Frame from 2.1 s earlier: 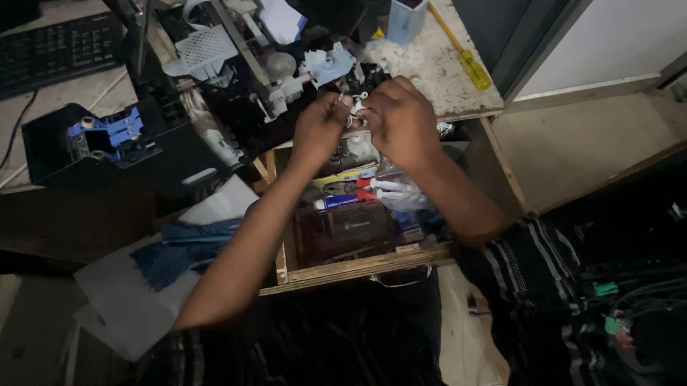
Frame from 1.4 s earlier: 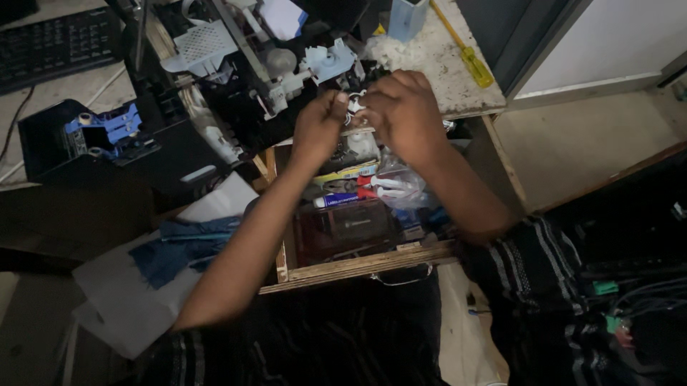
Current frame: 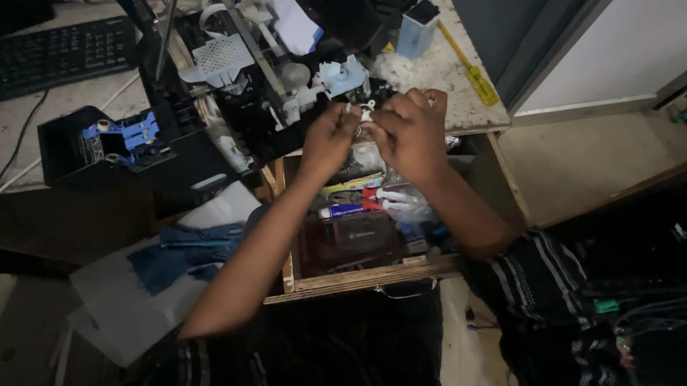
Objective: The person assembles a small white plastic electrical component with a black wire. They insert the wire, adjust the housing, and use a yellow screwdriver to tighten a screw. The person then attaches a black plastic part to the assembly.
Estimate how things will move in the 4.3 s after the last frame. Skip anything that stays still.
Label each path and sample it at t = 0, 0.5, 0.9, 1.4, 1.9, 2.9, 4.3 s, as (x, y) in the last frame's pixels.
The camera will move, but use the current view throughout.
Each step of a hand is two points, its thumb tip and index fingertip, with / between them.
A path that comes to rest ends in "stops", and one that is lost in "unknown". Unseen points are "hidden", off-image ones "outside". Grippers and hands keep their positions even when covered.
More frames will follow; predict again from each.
right hand: (368, 128)/(371, 119) (371, 127)/(370, 122) (368, 131)/(370, 126) (363, 140)/(367, 133) (366, 136)/(369, 134) (364, 135)/(370, 132) (368, 131)/(382, 134)

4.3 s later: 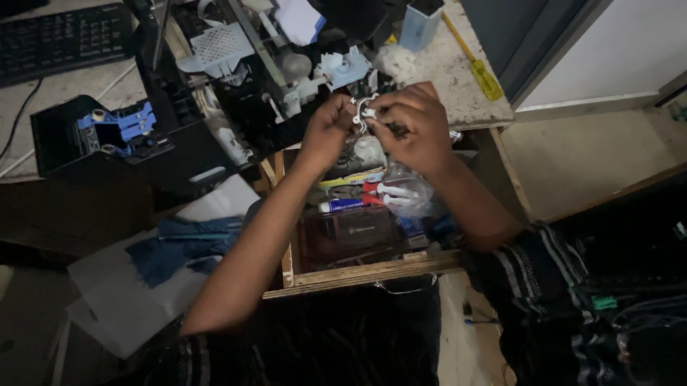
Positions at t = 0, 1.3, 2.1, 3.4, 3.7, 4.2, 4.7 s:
left hand: (355, 108)/(358, 116) (363, 120)/(365, 106) (351, 104)/(358, 99) (352, 104)/(359, 100) (354, 104)/(360, 96) (363, 114)/(361, 94) (363, 120)/(361, 96)
right hand: (369, 122)/(384, 125) (376, 114)/(381, 107) (377, 119)/(374, 105) (365, 135)/(376, 107) (362, 132)/(377, 106) (383, 117)/(373, 110) (379, 114)/(373, 102)

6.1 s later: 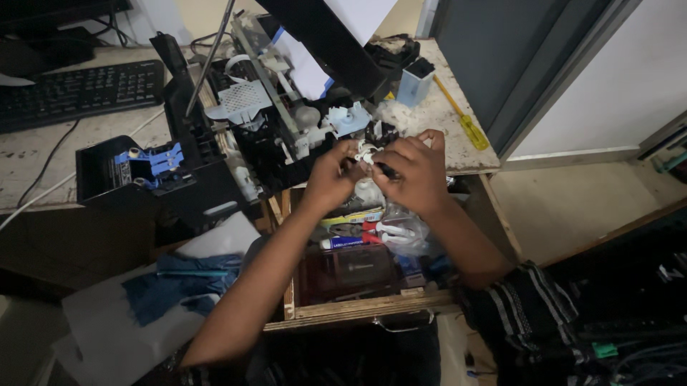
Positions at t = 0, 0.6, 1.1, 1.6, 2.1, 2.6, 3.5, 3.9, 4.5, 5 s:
white plastic ring-shaped housing: (365, 152) (363, 153) (358, 156) hidden hidden hidden (362, 167) stops
small white and black plastic insert: (370, 159) (369, 157) (377, 148) (378, 150) (376, 152) (376, 155) (378, 159) (385, 155) (381, 152) (382, 159)
left hand: (367, 169)/(363, 147) (363, 166)/(359, 143) (358, 165)/(346, 137) (374, 164)/(371, 135) (373, 165)/(372, 146) (369, 167)/(368, 154) (453, 300)/(479, 262) (441, 263)/(455, 224) (364, 184)/(368, 138) (364, 175)/(365, 150)
right hand: (375, 167)/(376, 160) (377, 170)/(374, 162) (386, 157)/(386, 147) (389, 153)/(388, 145) (386, 151)/(384, 150) (378, 162)/(376, 147) (379, 162)/(381, 151) (382, 159)/(385, 147) (378, 160)/(381, 148) (380, 167)/(382, 153)

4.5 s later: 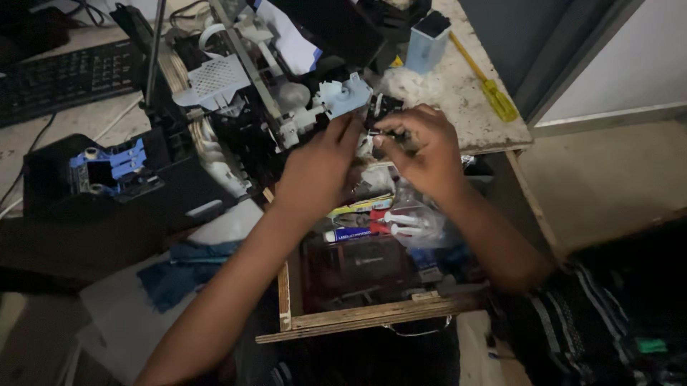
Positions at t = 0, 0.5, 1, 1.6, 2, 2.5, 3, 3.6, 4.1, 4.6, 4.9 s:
small white and black plastic insert: (378, 133) (380, 141) (375, 140) (359, 141) (365, 144) (358, 148) (363, 143) (362, 147) stops
left hand: (360, 173)/(361, 116) (360, 160)/(359, 129) (369, 171)/(362, 126) (353, 166)/(359, 125) (360, 167)/(363, 125) (350, 164)/(364, 125) (356, 158)/(362, 129) (350, 151)/(362, 131) (353, 152)/(358, 124) stops
right hand: (375, 142)/(378, 127) (378, 150)/(380, 133) (371, 147)/(373, 132) (373, 145)/(368, 130) (371, 154)/(362, 135) (371, 149)/(355, 142) (361, 153)/(372, 141) (366, 157)/(372, 149) (368, 160)/(369, 159) stops

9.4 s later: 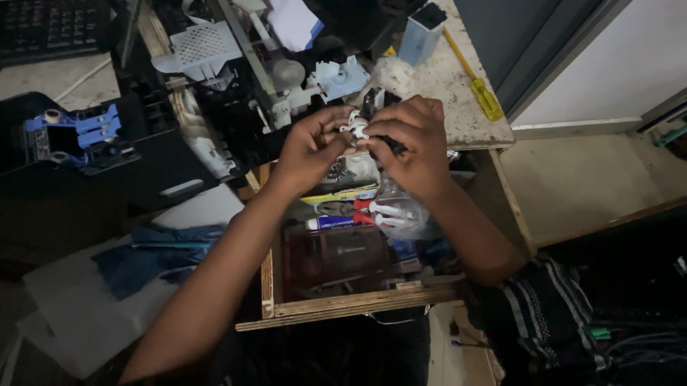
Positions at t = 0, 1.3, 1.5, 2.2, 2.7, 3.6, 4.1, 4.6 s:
right hand: (365, 142)/(369, 135) (359, 149)/(370, 151) (358, 154)/(360, 136) (364, 143)/(371, 141) (358, 147)/(362, 142) (360, 147)/(368, 144) (358, 144)/(363, 133) (359, 144)/(361, 125)

